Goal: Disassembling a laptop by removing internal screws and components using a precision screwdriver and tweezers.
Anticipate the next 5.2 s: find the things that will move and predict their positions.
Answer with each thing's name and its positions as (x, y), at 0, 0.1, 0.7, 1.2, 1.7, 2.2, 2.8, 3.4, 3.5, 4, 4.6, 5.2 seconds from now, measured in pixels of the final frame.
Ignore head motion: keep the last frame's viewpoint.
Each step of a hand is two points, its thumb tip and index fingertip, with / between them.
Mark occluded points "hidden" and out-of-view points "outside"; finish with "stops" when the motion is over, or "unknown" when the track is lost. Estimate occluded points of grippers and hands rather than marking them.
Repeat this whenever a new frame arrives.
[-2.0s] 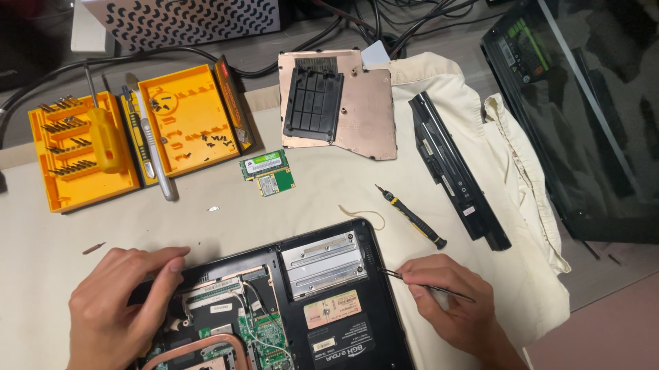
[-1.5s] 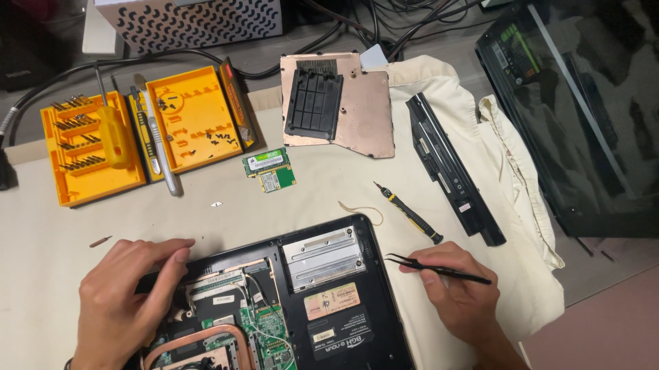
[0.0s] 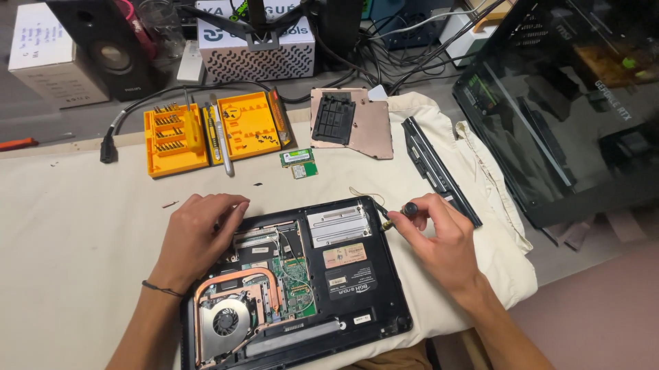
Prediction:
black and yellow precision screwdriver: (397, 218) (396, 218) (394, 214) (385, 215) (393, 217) (392, 215) (396, 219) (390, 216) (390, 216) (393, 217) (392, 218) (404, 206)
right hand: (398, 212)/(410, 216) (394, 214)/(409, 217) (395, 224)/(382, 201) (379, 213)/(372, 195) (389, 217)/(411, 202) (395, 214)/(406, 202) (385, 214)/(384, 194) (381, 222)/(383, 199) (383, 218)/(384, 207) (390, 216)/(388, 207) (389, 221)/(388, 211) (403, 215)/(408, 216)

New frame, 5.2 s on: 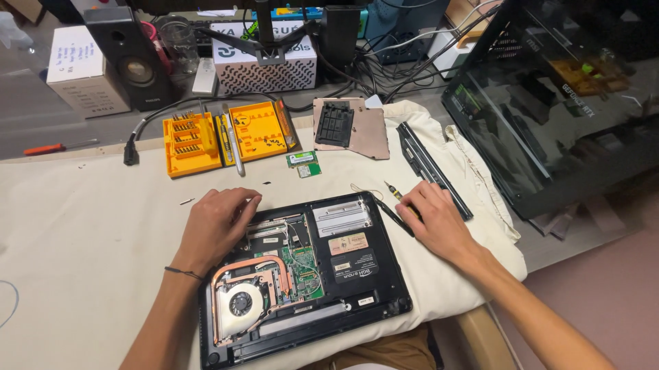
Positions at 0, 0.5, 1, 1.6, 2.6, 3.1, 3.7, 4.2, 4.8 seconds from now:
black curved tweezers: (393, 216) (406, 203) (398, 219) (394, 218) (390, 217) (392, 215) (391, 218) (406, 210) (400, 221)
left hand: (257, 201)/(259, 197) (257, 200)/(260, 196) (257, 201)/(260, 196) (257, 200)/(260, 196) (256, 200)/(258, 196) (256, 200)/(259, 196) (255, 200)/(259, 196) (271, 209)/(277, 204) (365, 241)/(361, 226)
right hand: (401, 209)/(406, 210) (409, 203)/(400, 202) (403, 219)/(404, 219) (399, 216)/(406, 221) (408, 214)/(402, 220) (403, 209)/(407, 217) (408, 213)/(402, 219) (408, 213)/(403, 212) (382, 223)/(378, 216)

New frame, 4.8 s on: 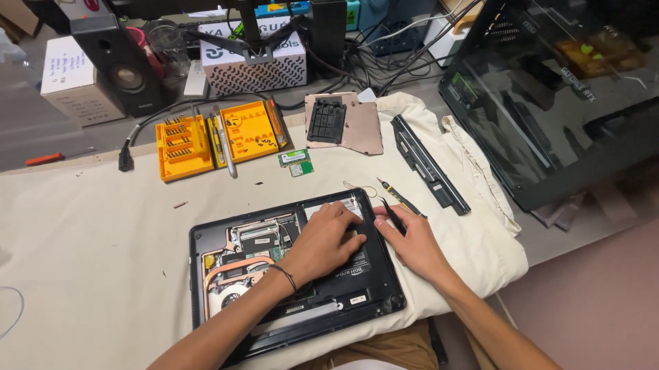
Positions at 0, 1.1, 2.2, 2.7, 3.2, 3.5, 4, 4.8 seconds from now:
black curved tweezers: (395, 219) (403, 220) (396, 233) stops
black and yellow precision screwdriver: (401, 198) (401, 198) (404, 201) (321, 254) (318, 252) (311, 249) (301, 254) (313, 250)
left hand: (361, 239)/(357, 224) (358, 236)/(359, 219) (239, 222)/(243, 215) (237, 221)/(242, 217) (239, 221)/(247, 214) (239, 221)/(246, 214) (245, 222)/(249, 215) (247, 224)/(251, 217)
right hand: (378, 221)/(375, 214) (389, 225)/(375, 228) (404, 211)/(406, 199) (311, 261)/(321, 255) (302, 257)/(315, 256) (304, 258)/(301, 241) (301, 263)/(280, 247) (311, 259)/(300, 234)

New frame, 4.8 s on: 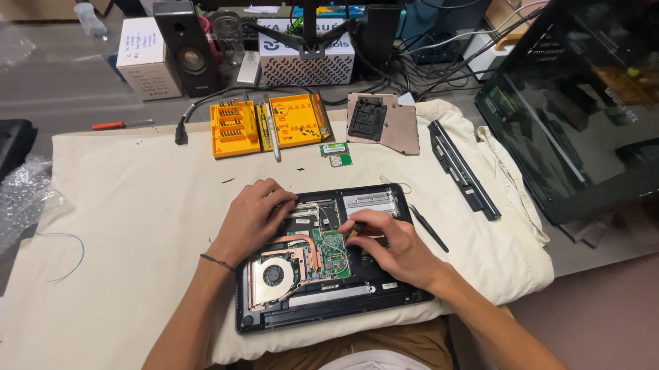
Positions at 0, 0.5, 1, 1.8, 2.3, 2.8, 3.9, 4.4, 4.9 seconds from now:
left hand: (290, 204)/(294, 198) (296, 210)/(297, 191) (298, 215)/(298, 191) stops
right hand: (354, 240)/(348, 215) (352, 237)/(354, 222) (349, 239)/(344, 225) (347, 243)/(351, 230) (343, 234)/(337, 215) (347, 244)/(350, 229) stops

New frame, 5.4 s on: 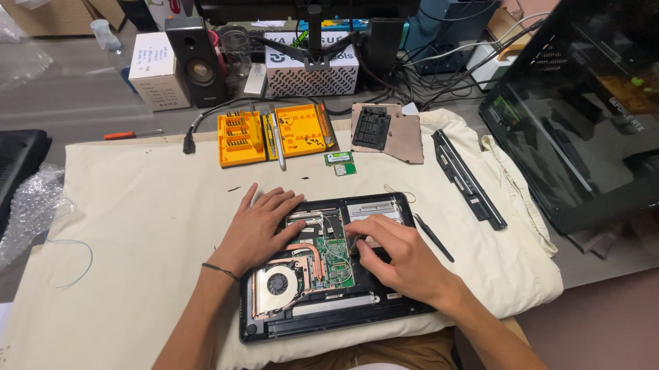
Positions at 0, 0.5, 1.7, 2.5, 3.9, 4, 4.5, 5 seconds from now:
right hand: (359, 241)/(345, 232) (348, 244)/(356, 245) (369, 249)/(359, 230) (355, 245)/(350, 241) (365, 248)/(347, 240) (352, 250)/(349, 233) (364, 250)/(350, 242) (364, 247)/(352, 239)

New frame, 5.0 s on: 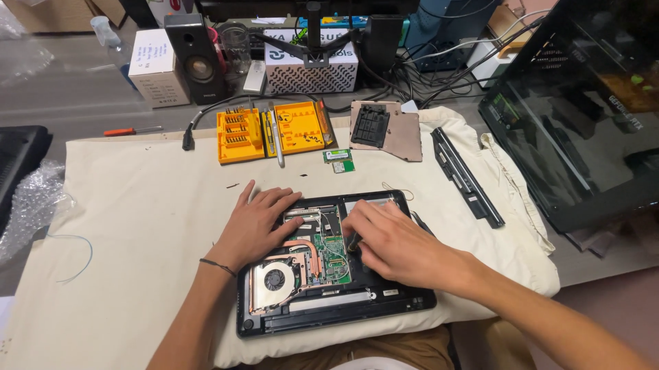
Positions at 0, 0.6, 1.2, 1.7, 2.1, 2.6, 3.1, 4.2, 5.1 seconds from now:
black curved tweezers: (423, 225) (423, 225) (423, 225) (417, 221) (375, 220) (361, 218) (362, 220) (366, 222) (371, 222)
black and yellow precision screwdriver: (353, 243) (385, 226) (438, 216) stops
right hand: (360, 244)/(349, 236) (385, 226)/(389, 221) (427, 238)/(436, 237) (416, 239)/(415, 232) (382, 255)/(378, 248) stops

